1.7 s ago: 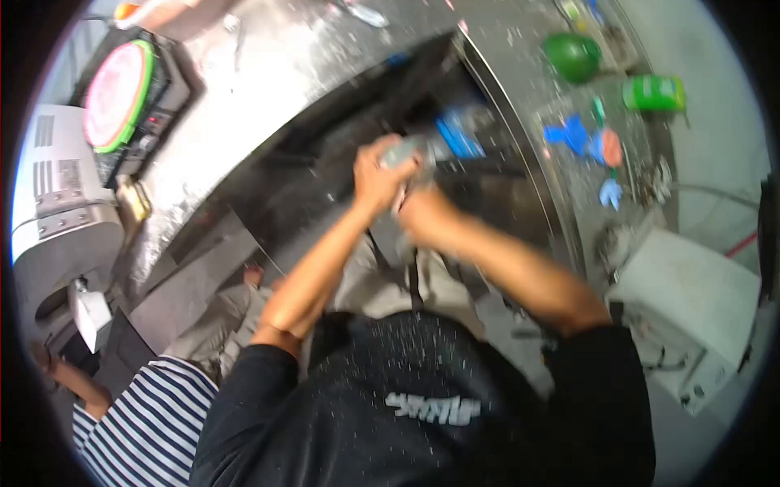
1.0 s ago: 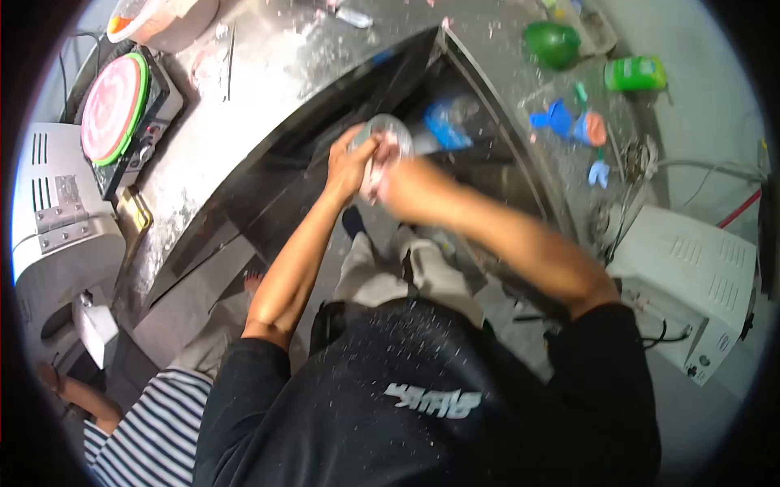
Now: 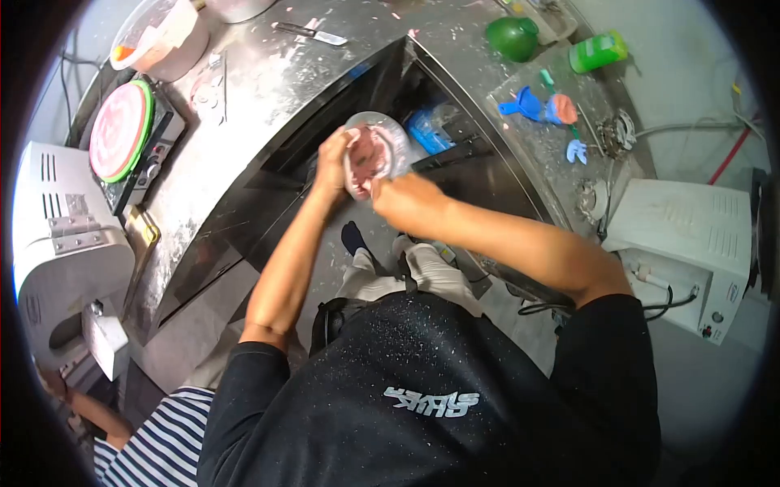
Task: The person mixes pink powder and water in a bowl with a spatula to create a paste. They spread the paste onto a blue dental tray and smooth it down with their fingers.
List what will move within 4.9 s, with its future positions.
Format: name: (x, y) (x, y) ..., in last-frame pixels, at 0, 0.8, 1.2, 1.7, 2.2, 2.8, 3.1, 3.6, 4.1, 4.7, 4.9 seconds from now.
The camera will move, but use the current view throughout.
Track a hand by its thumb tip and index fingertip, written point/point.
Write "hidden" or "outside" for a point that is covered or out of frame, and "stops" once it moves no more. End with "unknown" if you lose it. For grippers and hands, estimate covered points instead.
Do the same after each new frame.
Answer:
clear plastic mixing bowl: (375, 153) (386, 157) (406, 153) (471, 142) (555, 74) outside outside (484, 22) stops
pink spatula: (370, 185) (401, 158) (390, 191) (459, 178) (564, 121) (554, 53) (527, 67) (550, 68) (626, 183) (633, 134) (595, 52)
blue dental tray with pink impression: (562, 110) (562, 110) (562, 110) (562, 110) (562, 110) (562, 110) (562, 110) (562, 110) (562, 110) (578, 85) (527, 25)
left hand: (349, 131)/(363, 132) (372, 140)/(366, 128) (394, 136)/(385, 122) (456, 119)/(452, 106) (528, 46)/(517, 36) outside outside outside/(453, 9) (570, 117)/(590, 84) (596, 114)/(584, 66) (565, 55)/(531, 6)
right hand: (385, 201)/(386, 199) (408, 173)/(410, 176) (393, 205)/(396, 205) (462, 184)/(459, 185) (571, 146)/(559, 140) (558, 79)/(566, 50) (540, 89)/(532, 83) (566, 75)/(545, 82) (635, 195)/(618, 188) (643, 155)/(626, 143) (613, 78)/(593, 60)

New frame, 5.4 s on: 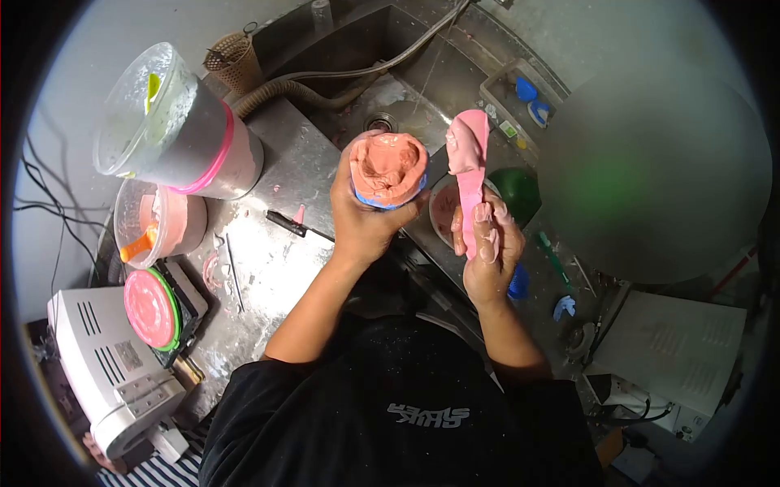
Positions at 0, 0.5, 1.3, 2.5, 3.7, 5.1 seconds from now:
pink spatula: (469, 180) (544, 209) (586, 229) (591, 235) (578, 243) (452, 198)
blue dental tray with pink impression: (389, 169) (448, 189) (488, 203) (483, 199) (487, 187) (298, 143)
left hand: (426, 199)/(381, 135) (474, 230)/(443, 154) (514, 231)/(477, 176) (514, 247)/(488, 166) (520, 233)/(486, 159) (315, 171)/(280, 116)
right hand: (480, 210)/(466, 191) (537, 232)/(539, 210) (565, 247)/(579, 224) (566, 249)/(574, 224) (544, 263)/(561, 235) outside

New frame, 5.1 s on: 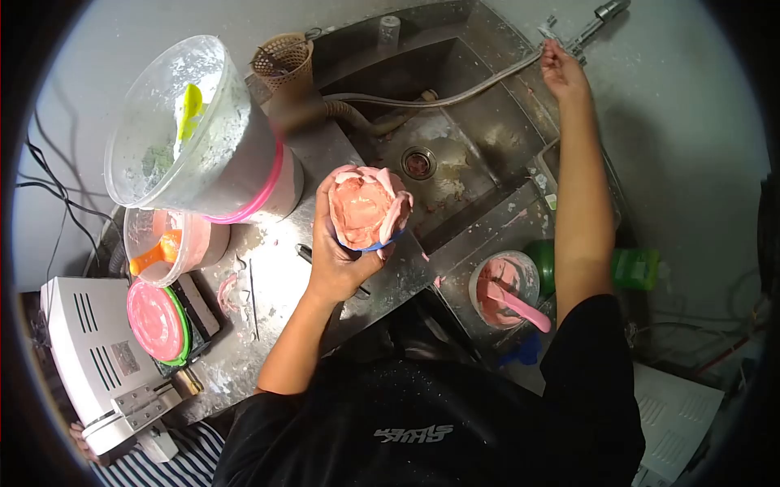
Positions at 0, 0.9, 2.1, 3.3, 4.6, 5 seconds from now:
blue dental tray with pink impression: (367, 208) (447, 295) (454, 306) (426, 237) (426, 258) (431, 262)
left hand: (387, 250)/(352, 172) (459, 333)/(451, 242) (450, 342)/(466, 251) (440, 241)/(428, 188) (431, 311)/(421, 207) (436, 316)/(434, 208)
right hand: (549, 44)/(545, 40) (512, 342)/(490, 285) (539, 380)/(548, 295) (511, 278)/(488, 223) (493, 395)/(502, 283) (504, 400)/(510, 277)

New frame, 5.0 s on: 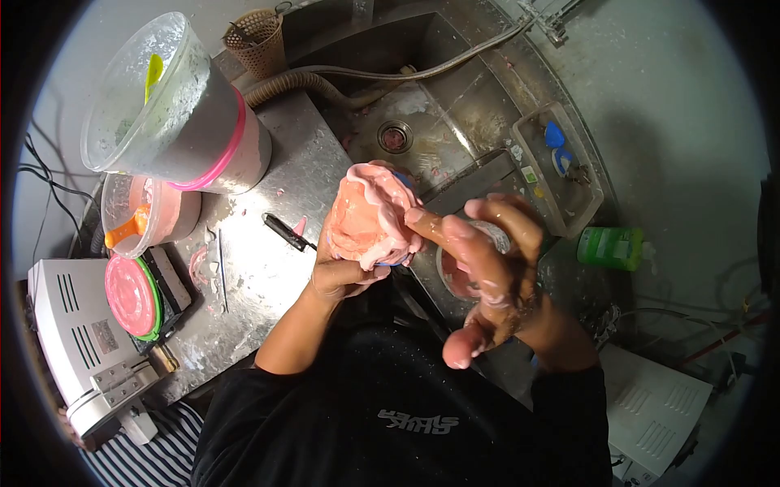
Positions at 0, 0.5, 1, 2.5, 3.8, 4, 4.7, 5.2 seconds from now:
blue dental tray with pink impression: (374, 215) (374, 225) (386, 227) (415, 158) (404, 169) (391, 156) (383, 137) (380, 161)
left hand: (377, 273)/(382, 162) (370, 280)/(395, 174) (376, 273)/(400, 168) (428, 213)/(404, 145) (441, 210)/(378, 146) (431, 195)/(367, 132) (418, 179)/(378, 113) (429, 214)/(367, 128)
right hand: (445, 370)/(446, 221) (450, 379)/(446, 226) (475, 324)/(461, 158) (494, 256)/(560, 183) (467, 290)/(527, 180) (534, 225)/(552, 126) (451, 214)/(475, 121) (473, 296)/(501, 169)

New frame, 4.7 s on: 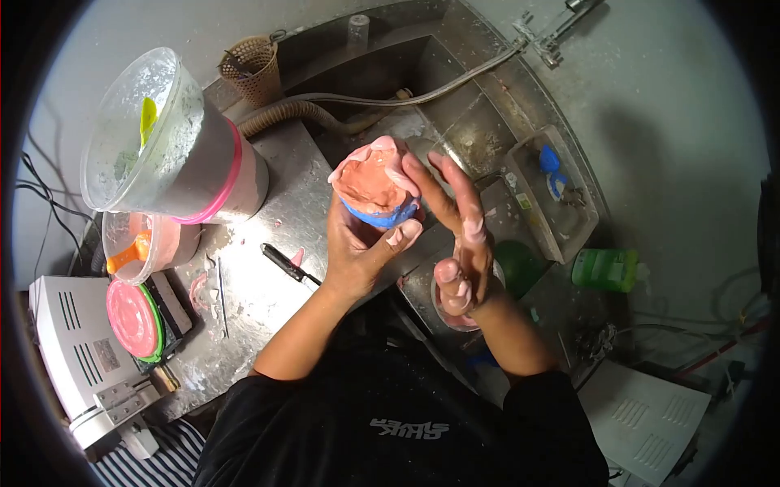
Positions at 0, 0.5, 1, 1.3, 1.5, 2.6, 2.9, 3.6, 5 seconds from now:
blue dental tray with pink impression: (375, 184) (372, 211) (369, 219) (366, 214) (369, 215) (363, 178) (378, 201) (400, 265) (400, 324)
left hand: (409, 228)/(371, 157) (420, 261)/(359, 178) (411, 262)/(351, 187) (409, 260)/(348, 186) (408, 253)/(348, 186) (402, 220)/(349, 153) (417, 248)/(362, 171) (425, 318)/(397, 215) (423, 368)/(408, 261)
right hand: (440, 267)/(464, 180) (458, 346)/(487, 233) (430, 366)/(478, 277) (421, 366)/(457, 262) (422, 366)/(460, 262) (428, 277)/(418, 208) (448, 329)/(452, 254) (456, 388)/(457, 305) (511, 450)/(536, 339)

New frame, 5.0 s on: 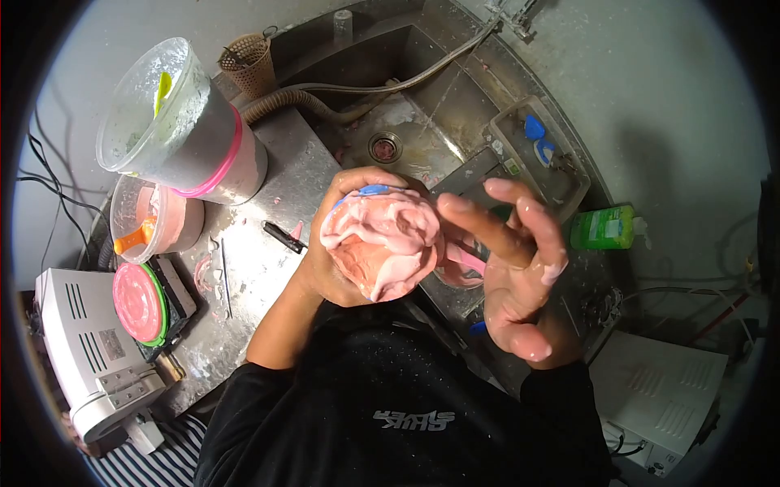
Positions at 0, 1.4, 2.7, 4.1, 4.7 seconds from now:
blue dental tray with pink impression: (381, 241) (388, 267) (405, 245) (373, 238) (411, 301)
left hand: (409, 293)/(383, 179) (384, 315)/(412, 214) (384, 296)/(419, 211) (328, 273)/(399, 213) (406, 341)/(422, 268)
right hand: (509, 368)/(502, 210) (495, 383)/(445, 223) (463, 383)/(434, 252) (438, 383)/(390, 242) (417, 442)/(434, 344)

